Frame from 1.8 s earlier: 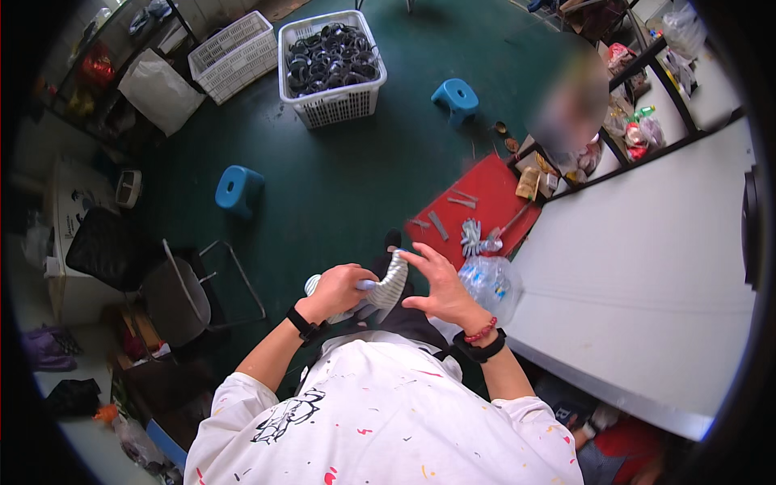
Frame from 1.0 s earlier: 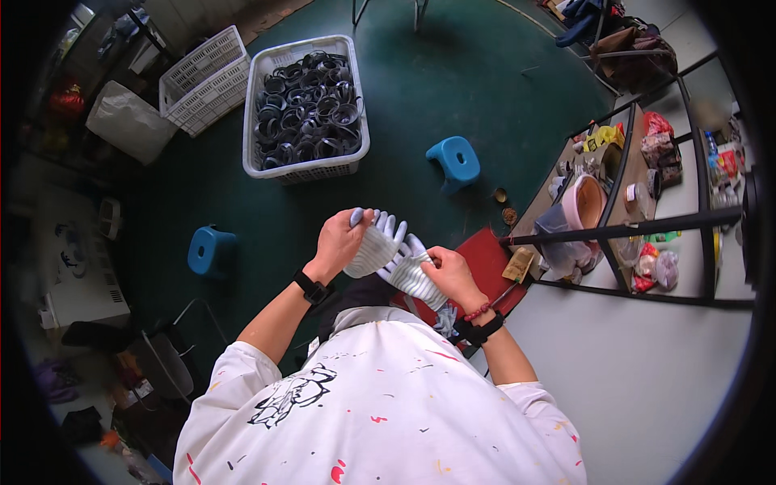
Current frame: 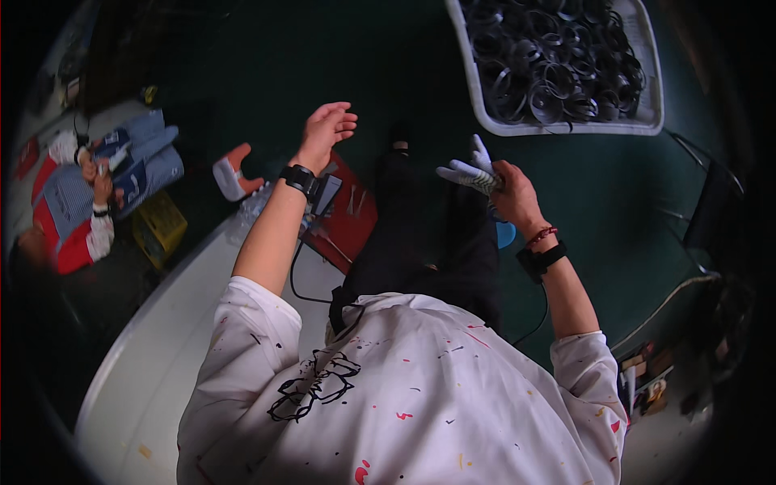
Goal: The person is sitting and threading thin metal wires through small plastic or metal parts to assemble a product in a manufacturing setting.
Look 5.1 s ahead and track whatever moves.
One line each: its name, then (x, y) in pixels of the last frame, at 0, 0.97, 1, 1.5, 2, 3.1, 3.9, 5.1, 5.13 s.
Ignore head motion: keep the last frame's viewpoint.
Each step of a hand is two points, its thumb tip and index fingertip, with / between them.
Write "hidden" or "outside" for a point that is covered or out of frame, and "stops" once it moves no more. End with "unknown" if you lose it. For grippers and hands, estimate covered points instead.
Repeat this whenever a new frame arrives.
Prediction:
striped work glove with lavender fingers: (467, 178) (445, 174) stops
striped work glove with lavender fingers: (483, 164) (452, 158) stops
bundle of straight thin metal wires: (358, 208) (358, 208) (358, 208) (361, 202) (369, 215) (352, 200) (459, 185) (455, 204) (453, 201)
left hand: (343, 110)/(349, 106) (355, 217)/(352, 214) (355, 217)/(351, 215) (364, 209)/(360, 207) (367, 217)/(368, 218) (352, 185)/(357, 186) (457, 192)/(461, 198) (457, 193)/(464, 193) (453, 190)/(460, 188)
right hand: (495, 189)/(494, 169) (433, 178)/(422, 170) (430, 178)/(419, 171) (439, 182)/(426, 174) (448, 189)/(440, 184) (442, 183)/(438, 178) (462, 165)/(457, 178) (465, 176)/(453, 170) (465, 177)/(454, 170)

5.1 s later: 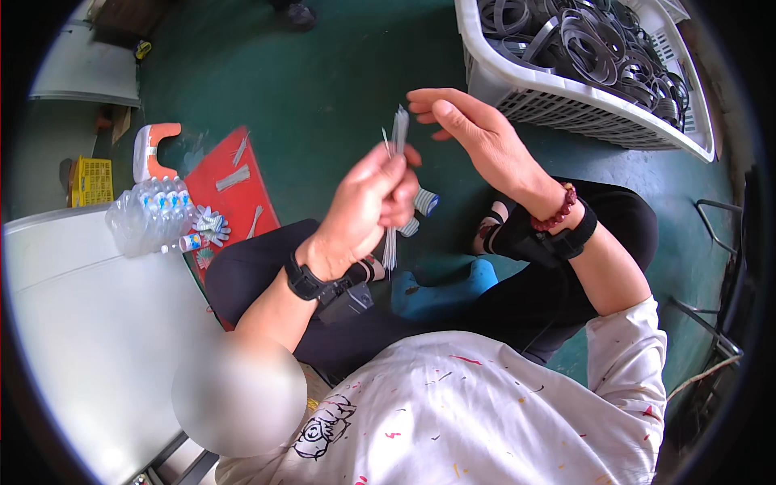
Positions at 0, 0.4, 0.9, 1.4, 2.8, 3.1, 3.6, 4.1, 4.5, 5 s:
bundle of straight thin metal wires: (395, 186) (365, 167) (352, 163) (364, 160) (405, 182) (401, 180) (402, 181) (398, 182) stops
left hand: (402, 161)/(421, 164) (346, 120)/(368, 130) (339, 122)/(361, 142) (361, 131)/(386, 144) (411, 167)/(428, 183) (406, 164)/(427, 180) (410, 167)/(429, 180) (407, 165)/(426, 179) stops
right hand: (438, 114)/(413, 112) (402, 291)/(385, 278) (404, 267)/(391, 258) (413, 252)/(410, 257) (424, 149)/(423, 156) (423, 151)/(424, 159) (420, 154)/(422, 161) (420, 155)/(422, 162) (425, 141)/(423, 143) (431, 134)/(429, 125)

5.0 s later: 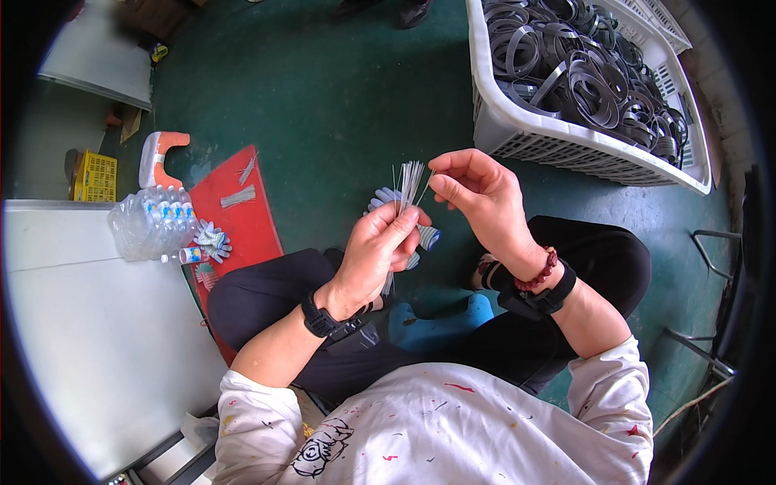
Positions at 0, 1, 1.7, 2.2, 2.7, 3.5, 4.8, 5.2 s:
bundle of straight thin metal wires: (400, 221) (379, 221) (392, 210) (400, 215) (384, 213) (391, 224) (388, 225) (385, 224)
left hand: (411, 210)/(425, 225) (397, 195)/(411, 209) (415, 216)/(418, 239) (421, 223)/(419, 243) (412, 214)/(410, 227) (412, 210)/(428, 228) (412, 214)/(428, 222) (414, 217)/(423, 225)
right hand: (437, 179)/(435, 169) (469, 168)/(469, 165) (437, 181)/(439, 189) (433, 190)/(435, 195) (457, 157)/(458, 168) (429, 200)/(426, 204) (425, 199)/(417, 206) (429, 189)/(424, 194)

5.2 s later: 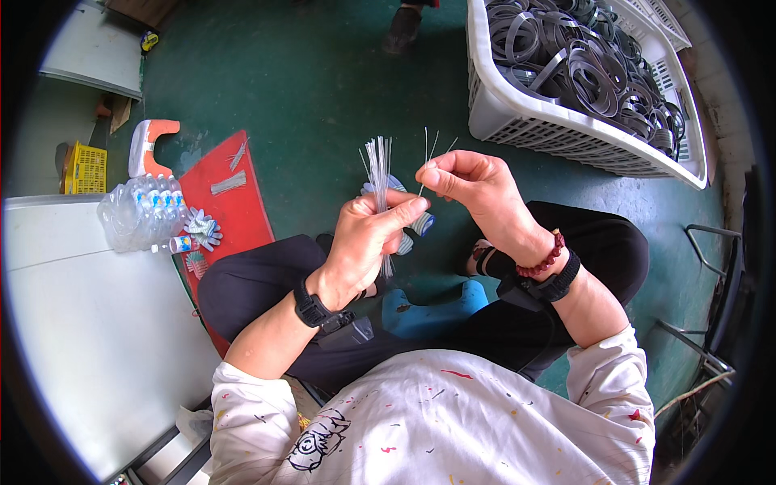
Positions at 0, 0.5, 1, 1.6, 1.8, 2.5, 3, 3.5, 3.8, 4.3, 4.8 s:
bundle of straight thin metal wires: (382, 206) (379, 204) (375, 203) (382, 205) (374, 204) (368, 197) (125, 155) (210, 211) (223, 205) (231, 165) (238, 157)
left hand: (412, 198)/(421, 207) (412, 198)/(421, 202) (416, 205)/(416, 208) (412, 202)/(421, 211) (410, 202)/(415, 206) (401, 187)/(404, 190) (142, 118)/(152, 111) (224, 194)/(224, 201) (231, 193)/(236, 193) (247, 166)/(244, 161) (237, 168)/(235, 157)
right hand: (428, 170)/(422, 175) (426, 172)/(423, 175) (434, 166)/(431, 165) (444, 152)/(438, 150) (448, 149)/(441, 147) (453, 147)/(443, 144) (465, 137)/(451, 136) (419, 163)/(413, 168) (427, 167)/(424, 172) (417, 159)/(416, 166) (417, 162)/(414, 168)

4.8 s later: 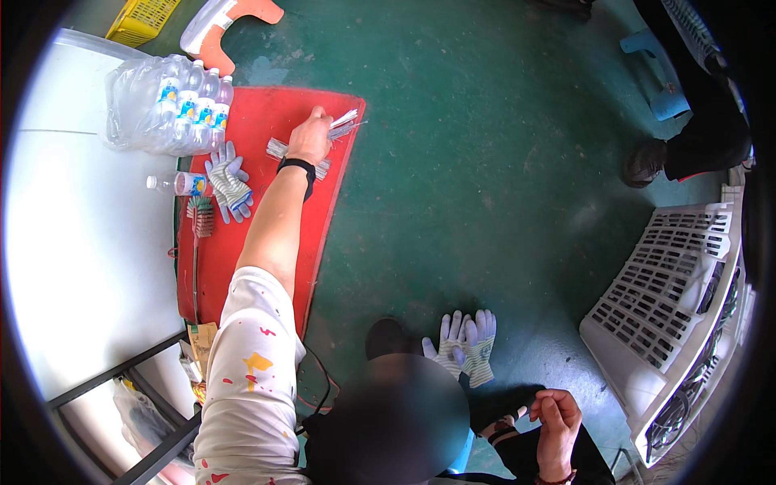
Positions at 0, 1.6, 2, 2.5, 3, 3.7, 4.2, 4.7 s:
bundle of straight thin metal wires: (332, 125) (288, 240) (314, 223) (264, 240) (288, 236) (306, 224) (263, 250) (271, 258)
small untidy bunch of metal wires: (343, 130) (301, 248) (282, 257) (300, 248) stops
left hand: (322, 138)/(330, 122) (300, 252)/(291, 241) (325, 233)/(316, 215) (278, 237)/(280, 239) (299, 251)/(287, 236) (320, 235)/(310, 230) (278, 252)/(276, 250) (281, 258)/(283, 258)
right hand: (549, 397)/(541, 396) (534, 409)/(526, 407) (533, 409)/(526, 406) (539, 412)/(532, 410) stops

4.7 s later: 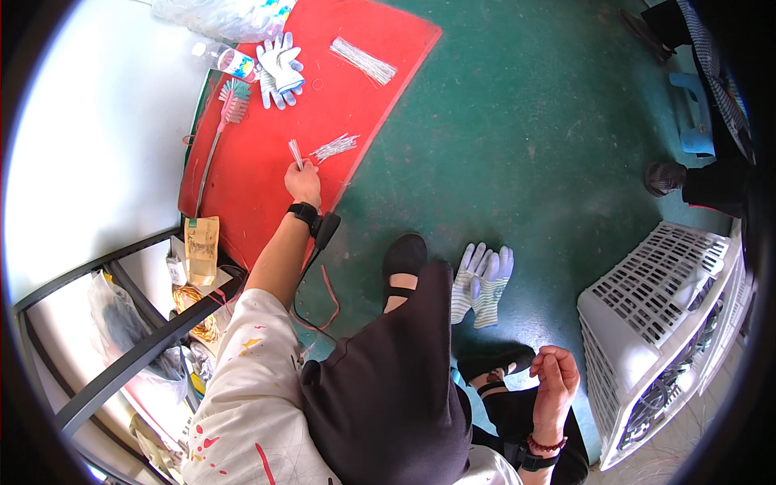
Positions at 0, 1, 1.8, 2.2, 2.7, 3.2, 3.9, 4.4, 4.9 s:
bundle of straight thin metal wires: (297, 158) (659, 463) (587, 428) (582, 420) (575, 413) (578, 432) (586, 402) (589, 412) (564, 426)
right hand: (551, 355)/(545, 351) (585, 454)/(584, 437) (603, 436)/(600, 426) (613, 417)/(606, 412) (622, 413)/(622, 400) (654, 420)/(651, 413) (595, 406)/(588, 394) (638, 412)/(636, 402) (627, 417)/(621, 407)

